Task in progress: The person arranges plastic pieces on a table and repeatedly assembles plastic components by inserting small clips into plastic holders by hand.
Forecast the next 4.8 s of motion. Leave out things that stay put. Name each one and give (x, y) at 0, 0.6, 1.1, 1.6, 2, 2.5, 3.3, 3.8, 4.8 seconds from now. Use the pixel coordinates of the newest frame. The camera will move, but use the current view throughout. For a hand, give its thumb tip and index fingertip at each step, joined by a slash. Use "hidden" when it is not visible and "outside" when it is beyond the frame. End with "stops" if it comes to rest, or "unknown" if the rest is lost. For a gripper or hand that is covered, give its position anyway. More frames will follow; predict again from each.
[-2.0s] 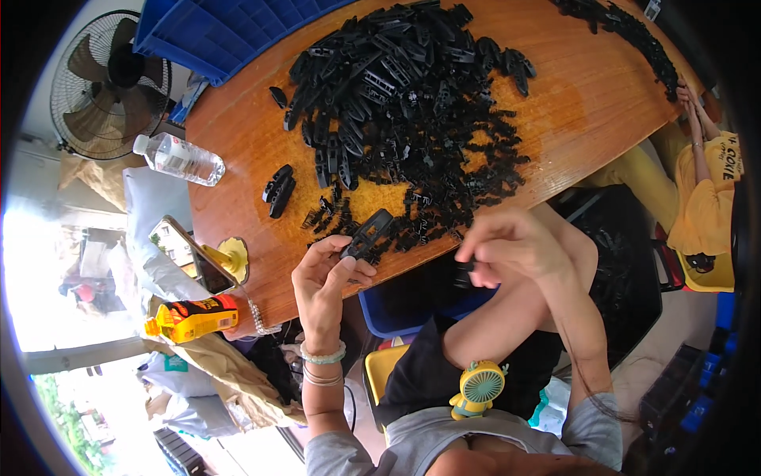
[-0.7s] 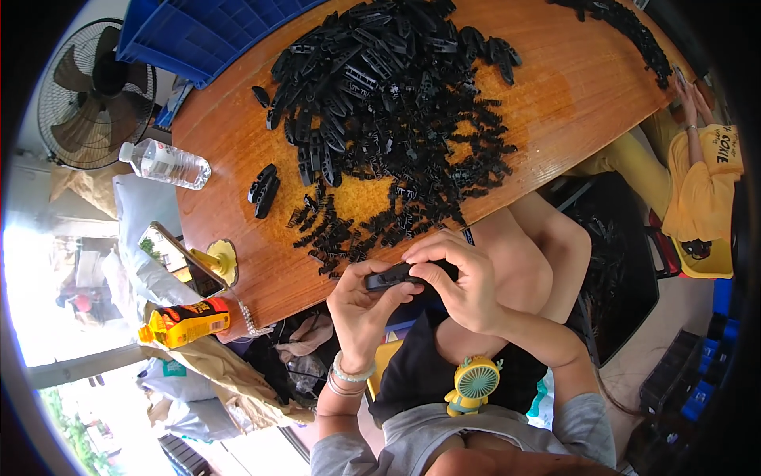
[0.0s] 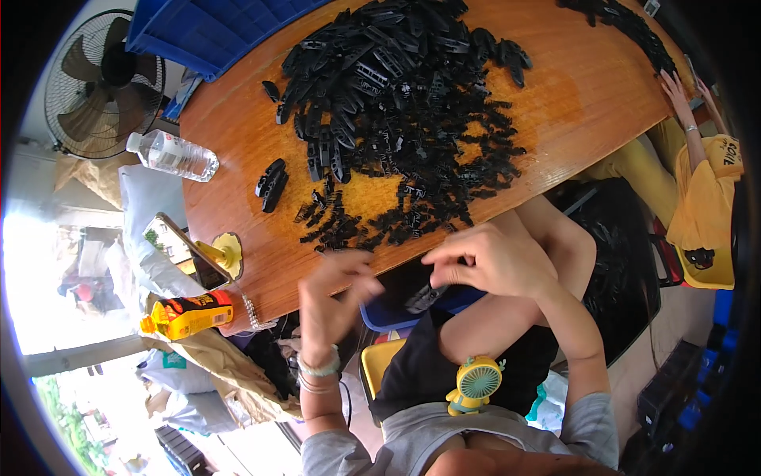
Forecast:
black oval plastic holder: (275, 192) (253, 211) (281, 241) (335, 252) (399, 236) (401, 239) hidden hidden hidden
black oval plastic holder: (269, 176) (269, 176) (269, 176) (269, 176) (269, 176) (269, 176) (269, 176) (311, 218) (377, 256)
small black plastic clip: hidden hidden hidden hidden (416, 226) (405, 239) hidden hidden hidden
left hand: (375, 280)/(367, 258) (262, 221)/(252, 226) (292, 241)/(278, 231) (346, 254)/(330, 239) (392, 249)/(379, 231) (398, 255)/(387, 238) (266, 181)/(251, 174) (311, 231)/(298, 225) (385, 264)/(372, 247)
right hand: (433, 276)/(432, 263) (327, 180)/(329, 179) (359, 167)/(363, 164) (441, 155)/(434, 148) (428, 216)/(428, 205) (416, 244)/(413, 227) (375, 162)/(373, 156) (399, 162)/(397, 157) (401, 252)/(396, 243)

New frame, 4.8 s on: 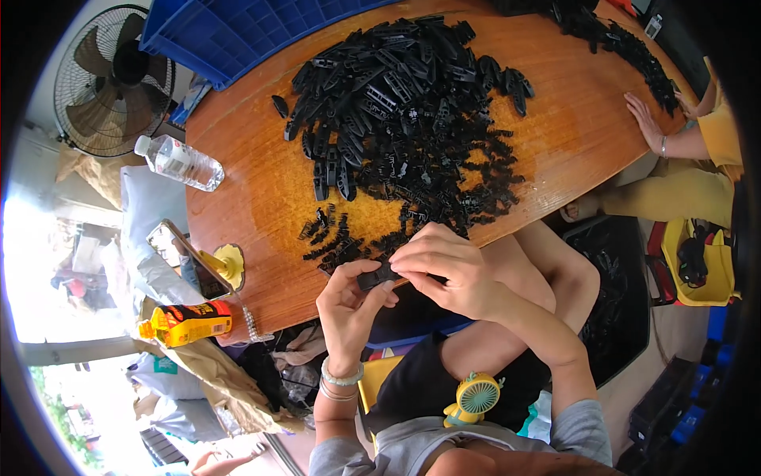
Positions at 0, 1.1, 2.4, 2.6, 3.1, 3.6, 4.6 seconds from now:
black oval plastic holder: (320, 180) (321, 181) (388, 273) (386, 270) (418, 308) hidden hidden
black oval plastic holder: (345, 181) (345, 181) (345, 181) (345, 181) (345, 181) (340, 178) (386, 260)
small black plastic clip: hidden hidden (396, 266) (396, 267) (423, 308) hidden hidden
left hand: (386, 284)/(375, 267) (319, 180)/(305, 181) (396, 279)/(382, 255) (392, 275)/(379, 258) (401, 310)/(397, 292) (341, 187)/(321, 189) (383, 270)/(371, 246)
right hand: (403, 273)/(400, 265) (401, 196)/(408, 196) (412, 267)/(406, 257) (414, 271)/(409, 265) (434, 305)/(432, 289) (406, 190)/(407, 190) (411, 254)/(404, 247)

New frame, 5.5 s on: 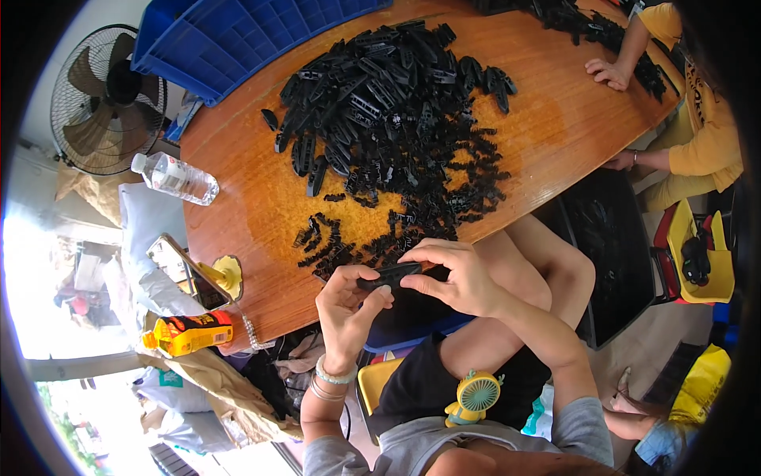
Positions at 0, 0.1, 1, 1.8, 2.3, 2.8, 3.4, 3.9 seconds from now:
black oval plastic holder: (316, 176) (316, 176) (307, 190) (411, 276) (411, 287) (431, 302) hidden hidden
black oval plastic holder: (303, 155) (303, 155) (303, 155) (303, 155) (303, 155) (303, 155) (306, 149) (369, 211)
small black plastic clip: hidden hidden (489, 191) (416, 272) (417, 287) (432, 302) hidden hidden
left hand: (385, 287)/(375, 274) (390, 293)/(377, 275) (300, 202)/(293, 202) (408, 286)/(404, 264) (406, 297)/(399, 284) (347, 265)/(343, 258) (312, 158)/(301, 147) (344, 224)/(350, 225)
right hand: (404, 283)/(405, 260) (406, 289)/(407, 268) (501, 193)/(498, 190) (429, 274)/(432, 263) (425, 301)/(420, 271) (447, 276)/(461, 264) (447, 266)/(455, 260) (450, 271)/(457, 266)

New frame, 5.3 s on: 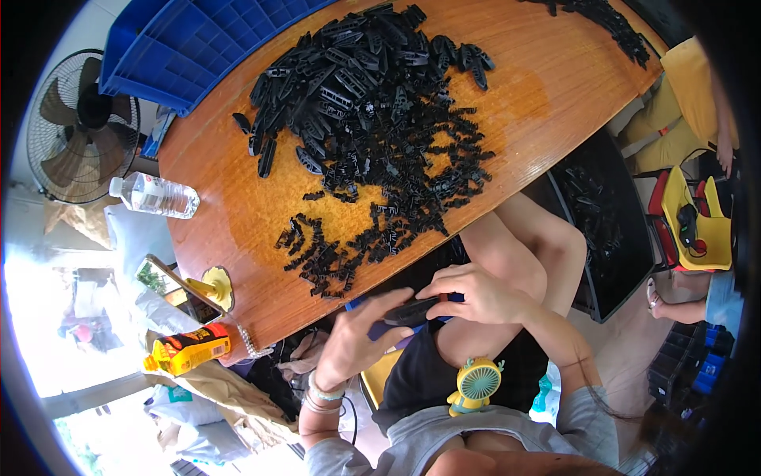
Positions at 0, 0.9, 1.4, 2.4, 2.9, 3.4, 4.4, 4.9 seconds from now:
black oval plastic holder: (309, 161) (311, 176) (383, 255) (399, 288) hidden hidden hidden hidden
black oval plastic holder: (266, 157) (266, 157) (266, 157) (266, 157) (262, 159) (261, 191) (374, 248) (387, 261)
small black plastic clip: hidden (449, 215) (396, 251) (408, 286) hidden hidden hidden hidden
left hand: (401, 324)/(394, 299) (309, 189)/(297, 180) (387, 265)/(379, 245) (404, 300)/(396, 279) (261, 162)/(244, 159) (252, 196)/(251, 187) (381, 257)/(364, 244) (394, 267)/(380, 249)
right hand: (430, 312)/(423, 296) (466, 212)/(454, 209) (409, 256)/(410, 248) (417, 294)/(413, 270) (407, 196)/(408, 194) (411, 192)/(407, 189) (406, 235)/(399, 232) (403, 245)/(400, 243)

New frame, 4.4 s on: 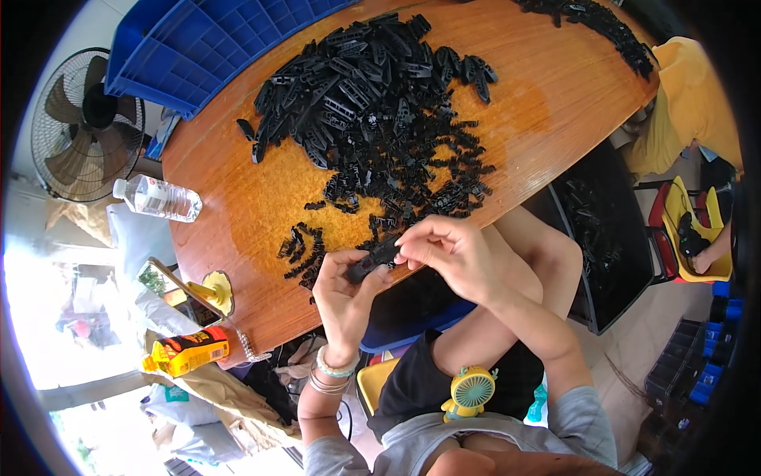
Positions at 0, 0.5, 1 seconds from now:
black oval plastic holder: (373, 259) (385, 272) (378, 284)
small black plastic clip: (386, 253) (391, 266) (389, 280)
left hand: (380, 267)/(364, 254) (393, 277)/(380, 259) (380, 293)/(373, 281)
right hand: (405, 247)/(398, 244) (402, 256)/(399, 254) (397, 288)/(392, 265)

